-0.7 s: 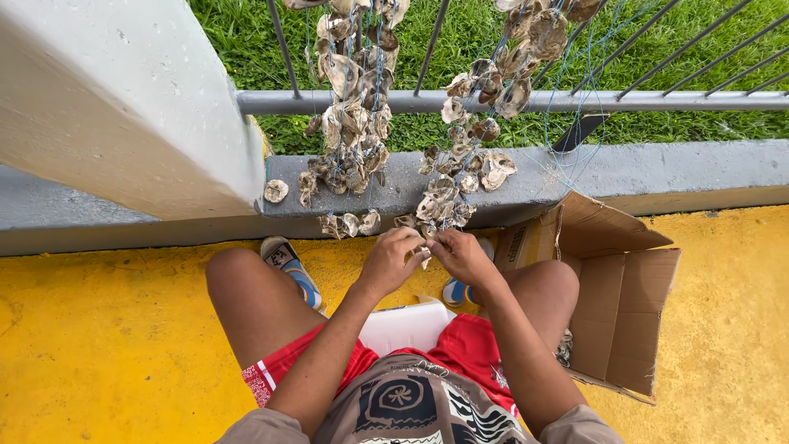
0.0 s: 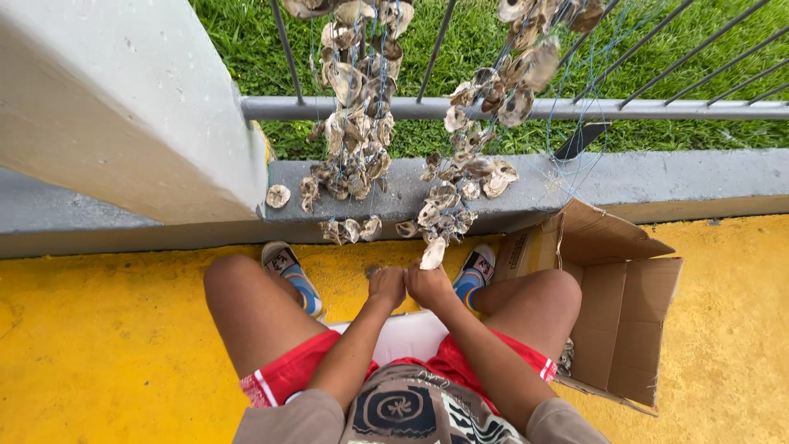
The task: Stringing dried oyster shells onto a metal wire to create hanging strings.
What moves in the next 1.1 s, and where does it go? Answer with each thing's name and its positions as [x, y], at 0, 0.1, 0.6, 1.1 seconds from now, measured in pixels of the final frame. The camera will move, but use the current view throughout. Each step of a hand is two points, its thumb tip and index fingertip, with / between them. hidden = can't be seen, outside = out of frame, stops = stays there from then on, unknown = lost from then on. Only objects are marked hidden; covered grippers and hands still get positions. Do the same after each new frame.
small white oyster shell: [433, 254] [428, 256] [422, 289] [411, 277]
left hand: [400, 280]/[400, 286] [401, 277]/[400, 284] [414, 289]/[408, 289] [411, 269]/[406, 276]
right hand: [406, 278]/[414, 282] [407, 280]/[412, 280] [418, 291]/[418, 274] [415, 279]/[418, 279]

